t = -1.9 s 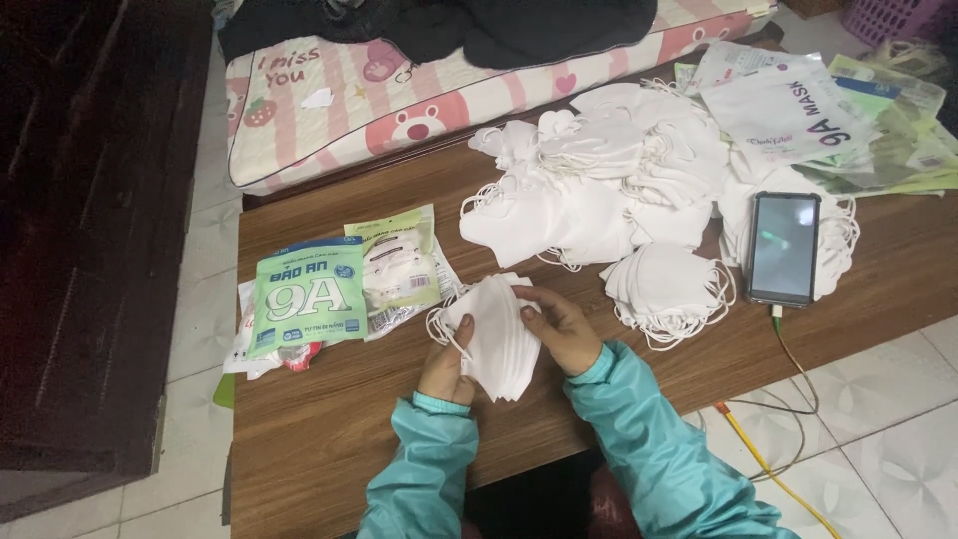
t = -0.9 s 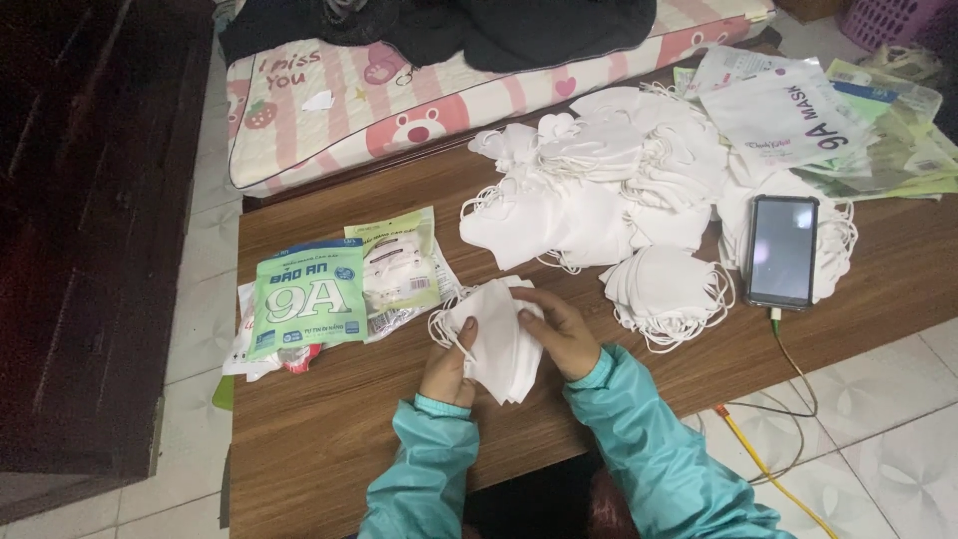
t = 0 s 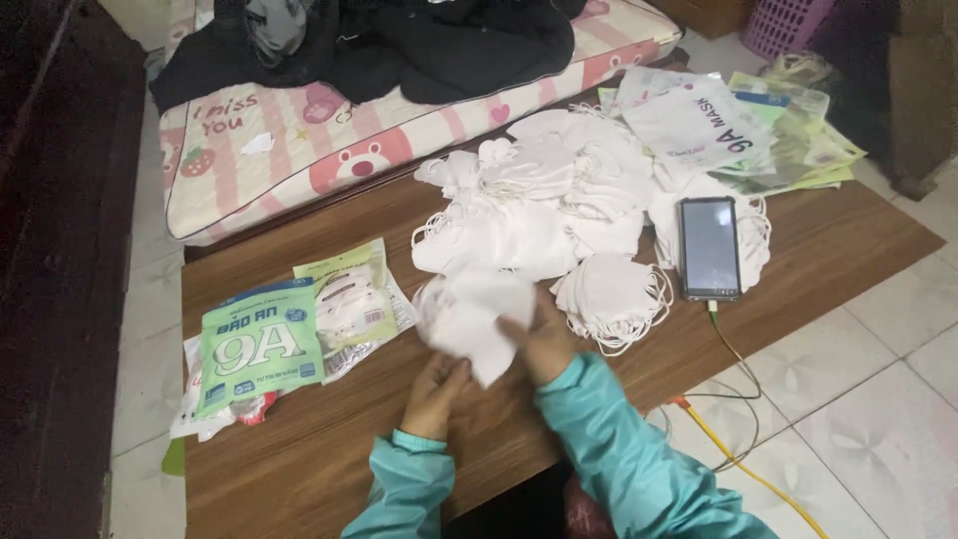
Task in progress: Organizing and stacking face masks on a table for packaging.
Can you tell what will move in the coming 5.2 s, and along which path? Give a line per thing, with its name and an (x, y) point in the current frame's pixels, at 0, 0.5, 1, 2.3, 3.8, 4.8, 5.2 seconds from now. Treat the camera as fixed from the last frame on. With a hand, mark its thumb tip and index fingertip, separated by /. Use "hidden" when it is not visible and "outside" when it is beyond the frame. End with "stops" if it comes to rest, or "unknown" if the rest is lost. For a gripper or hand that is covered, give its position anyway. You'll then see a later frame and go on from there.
stack of white face masks: (476, 319) (405, 335) (398, 336) (387, 334) (537, 293) (538, 295) (534, 302)
white 9A MASK pouch: (696, 129) (696, 129) (696, 129) (677, 99) (469, 389) (438, 398) (430, 401)
left hand: (467, 361)/(444, 351) (402, 351)/(394, 337) (394, 352)/(390, 341) (383, 351)/(373, 338) (468, 444)/(482, 400) (488, 408)/(466, 389) (515, 400)/(484, 362)
right hand: (493, 326)/(512, 286) (630, 203)/(634, 197) (672, 181)/(679, 179) (649, 142)/(652, 136) (548, 295)/(562, 279) (552, 291)/(563, 274) (547, 298)/(557, 280)

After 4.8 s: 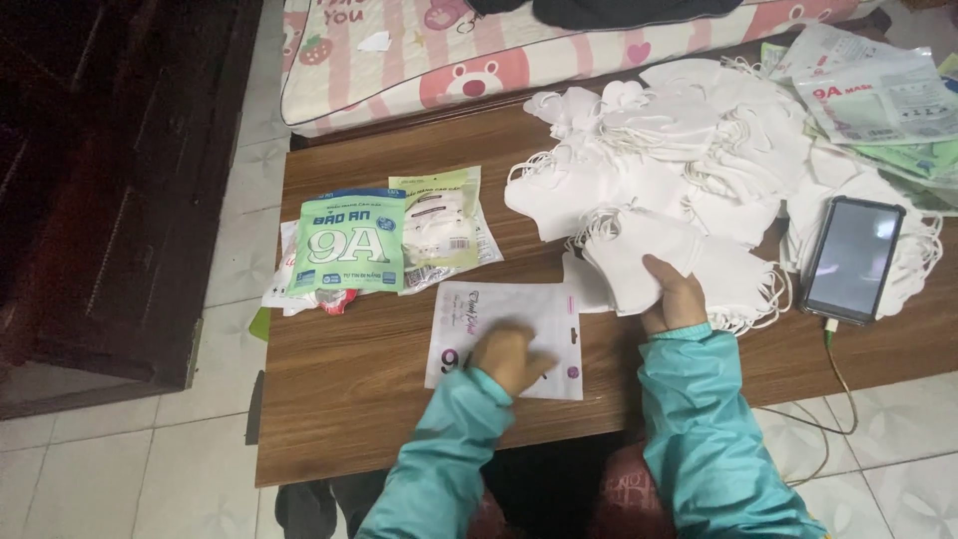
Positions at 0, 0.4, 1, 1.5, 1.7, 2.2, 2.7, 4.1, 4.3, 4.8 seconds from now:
stack of white face masks: (632, 262) (626, 268) (552, 314) (567, 324) (555, 323) hidden hidden hidden hidden hidden
white 9A MASK pouch: (504, 338) (496, 339) (475, 342) (474, 324) (466, 316) (479, 303) (555, 329) (396, 208) stops
loose bunch of white face masks: (581, 192) (581, 192) (581, 192) (581, 192) (581, 192) (581, 192) (581, 192) (581, 192) (580, 195) (593, 208)
left hand: (550, 361)/(531, 338) (579, 362)/(557, 317) (554, 322)/(533, 309) (535, 315)/(524, 290) (536, 313)/(525, 285) (567, 331)/(560, 303) (527, 302)/(497, 272) (507, 307)/(493, 285) (499, 303)/(488, 285) (496, 301)/(485, 284)
right hand: (650, 261)/(666, 246) (643, 267)/(656, 251) (555, 310)/(552, 303) (550, 316)/(560, 302) (536, 317)/(544, 305) (535, 323)/(539, 313) (556, 316)/(557, 303) (602, 209)/(646, 193) (584, 202)/(643, 183) (628, 205)/(652, 201)

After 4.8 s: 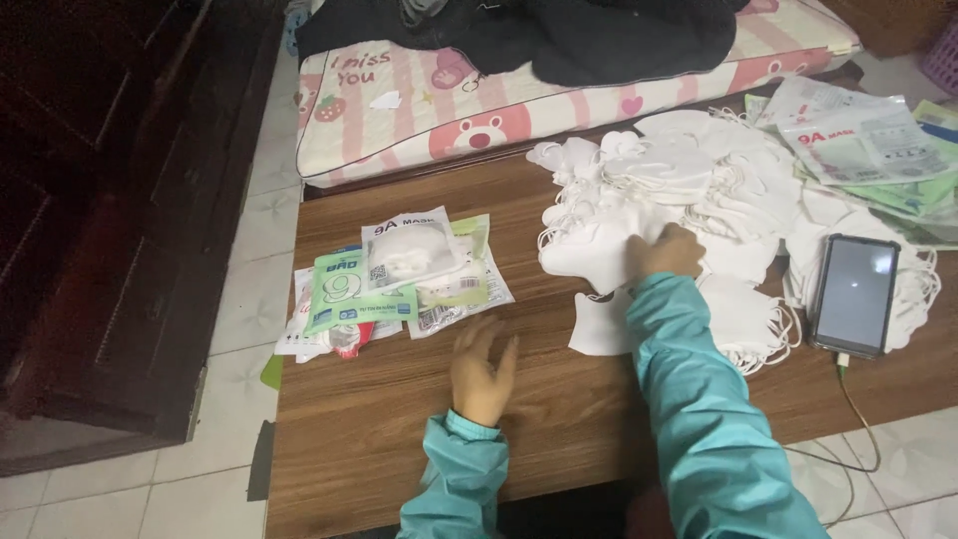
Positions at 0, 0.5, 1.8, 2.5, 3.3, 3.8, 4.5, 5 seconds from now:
loose bunch of white face masks: (602, 247) (606, 277) (636, 338) (650, 330) stops
stack of white face masks: hidden hidden hidden (561, 378) (551, 368) (539, 361) (528, 357) (535, 371)
single white face mask: hidden hidden hidden hidden hidden hidden (619, 358) (577, 387)
left hand: (515, 341)/(503, 325) (513, 340)/(503, 326) (535, 351)/(525, 336) (523, 348)/(525, 335) (493, 335)/(503, 328) (506, 336)/(510, 330) (496, 337)/(503, 330) (505, 340)/(514, 333)
right hand: (636, 243)/(658, 239) (650, 239)/(664, 231) (634, 327)/(635, 318) (602, 346)/(590, 334) (592, 332)/(580, 324) (604, 323)/(594, 312) (632, 342)/(649, 313) (591, 343)/(593, 329)

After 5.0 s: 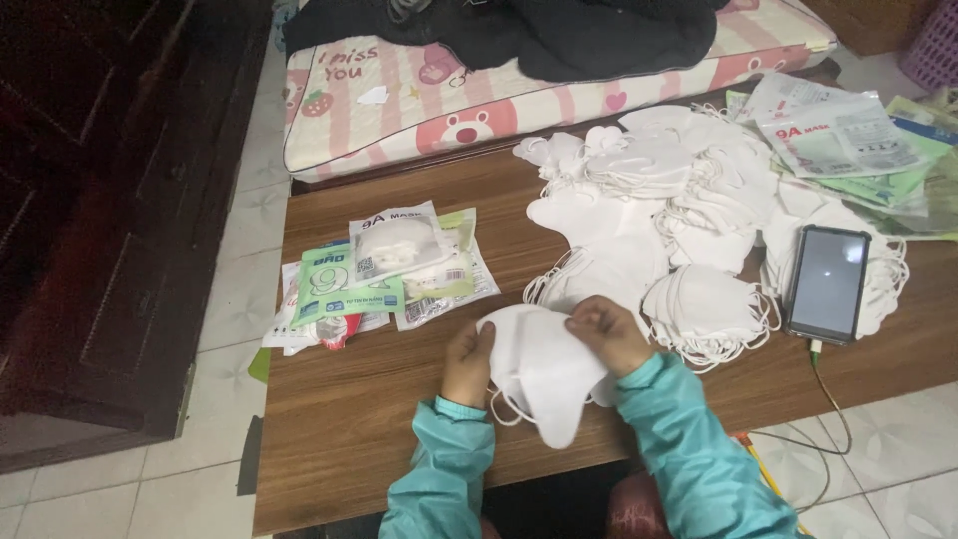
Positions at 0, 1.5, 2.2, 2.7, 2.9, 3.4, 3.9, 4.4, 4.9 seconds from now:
stack of white face masks: (516, 356) (512, 355) (500, 343) (529, 356) (534, 361) (544, 400) (540, 374) (521, 372) (531, 378)
single white face mask: hidden (597, 341) (599, 326) (533, 356) hidden hidden hidden hidden hidden
single white face mask: hidden hidden hidden hidden hidden hidden (593, 315) (580, 340) (531, 375)
left hand: (487, 326)/(496, 320) (470, 322)/(475, 316) (462, 318)/(466, 310) (487, 326)/(495, 319) (488, 325)/(502, 319) (536, 360)/(531, 345) (512, 349)/(517, 344) (499, 338)/(502, 331) (516, 349)/(511, 334)
right hand: (570, 328)/(572, 315) (609, 327)/(622, 303) (620, 300)/(620, 284) (551, 331)/(559, 318) (539, 339)/(548, 327) (533, 357)/(531, 329) (602, 303)/(628, 268) (589, 316)/(595, 298) (526, 341)/(537, 324)

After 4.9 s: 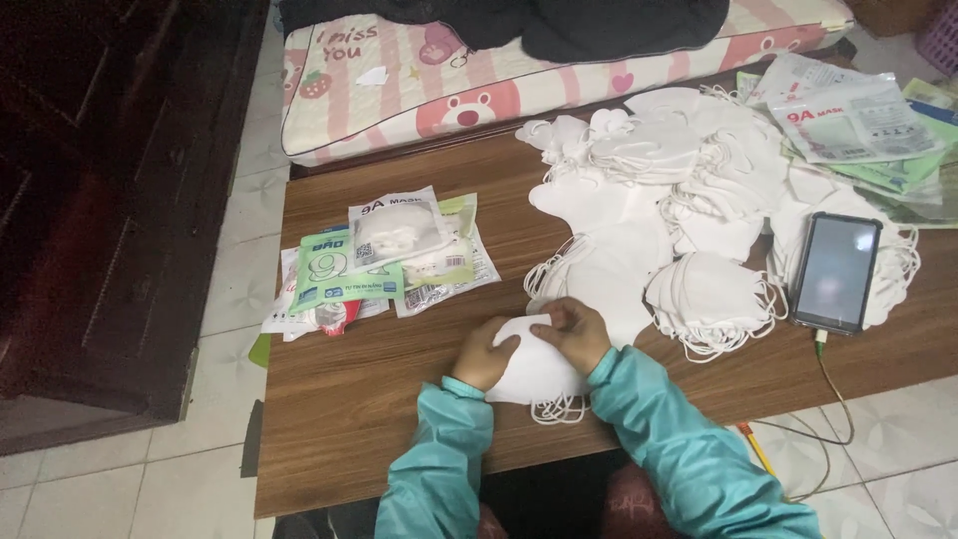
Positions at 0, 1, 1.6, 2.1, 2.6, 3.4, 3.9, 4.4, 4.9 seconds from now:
stack of white face masks: (533, 367) (527, 369) (519, 359) (529, 375) (526, 367) (527, 368) (519, 375) (512, 371) (523, 378)
single white face mask: hidden (601, 321) (586, 323) (529, 372) hidden hidden hidden hidden hidden
single white face mask: hidden hidden hidden hidden hidden (596, 309) (572, 347) (529, 402) (523, 378)
left hand: (518, 337)/(513, 322) (506, 339)/(512, 314) (495, 323)/(499, 306) (507, 323)/(520, 319) (507, 333)/(510, 319) (507, 333)/(509, 320) (506, 333)/(507, 318) (507, 335)/(512, 322) (507, 321)/(515, 322)
right hand: (528, 330)/(540, 312) (606, 317)/(630, 287) (600, 326)/(607, 283) (530, 366)/(536, 343) (568, 313)/(574, 295) (613, 294)/(620, 273) (581, 353)/(583, 331) (526, 390)/(527, 373) (514, 354)/(525, 336)

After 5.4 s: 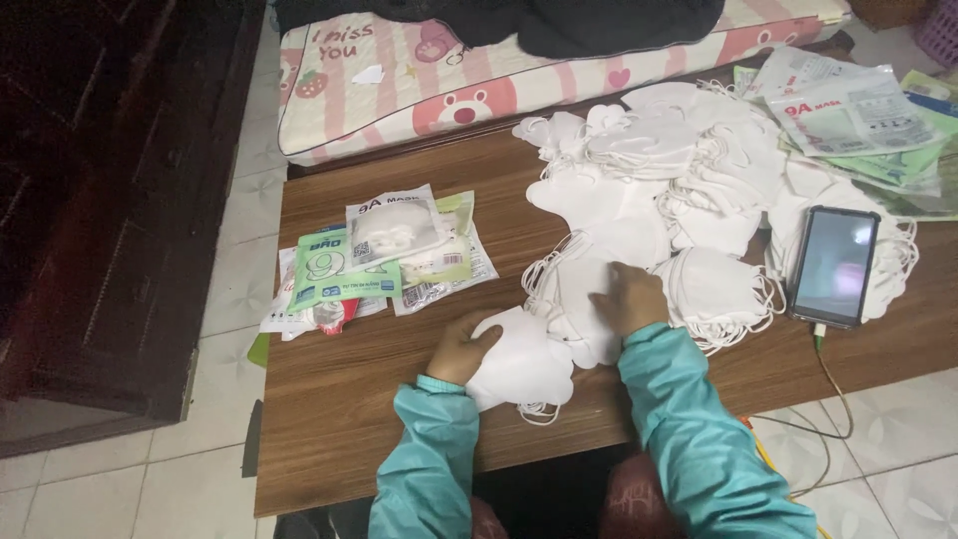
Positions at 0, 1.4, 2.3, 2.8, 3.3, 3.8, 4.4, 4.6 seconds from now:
stack of white face masks: (521, 362) (516, 363) (522, 371) (527, 362) (521, 350) (519, 353) (534, 384) (535, 381)
single white face mask: (588, 304) (590, 308) (523, 353) (527, 362) hidden hidden hidden hidden
single white face mask: hidden hidden hidden hidden (580, 292) (587, 285) (534, 384) (535, 381)
left hand: (500, 325)/(499, 312) (495, 323)/(497, 306) (507, 319)/(508, 314) (496, 325)/(503, 307) (492, 329)/(489, 297) (494, 330)/(494, 307) (517, 328)/(519, 322) (522, 336)/(522, 321)
right hand: (594, 294)/(610, 264) (616, 272)/(621, 257) (525, 308)/(521, 294) (534, 329)/(541, 315) (601, 287)/(616, 258) (623, 265)/(630, 256) (523, 351)/(527, 330) (517, 353)/(520, 310)

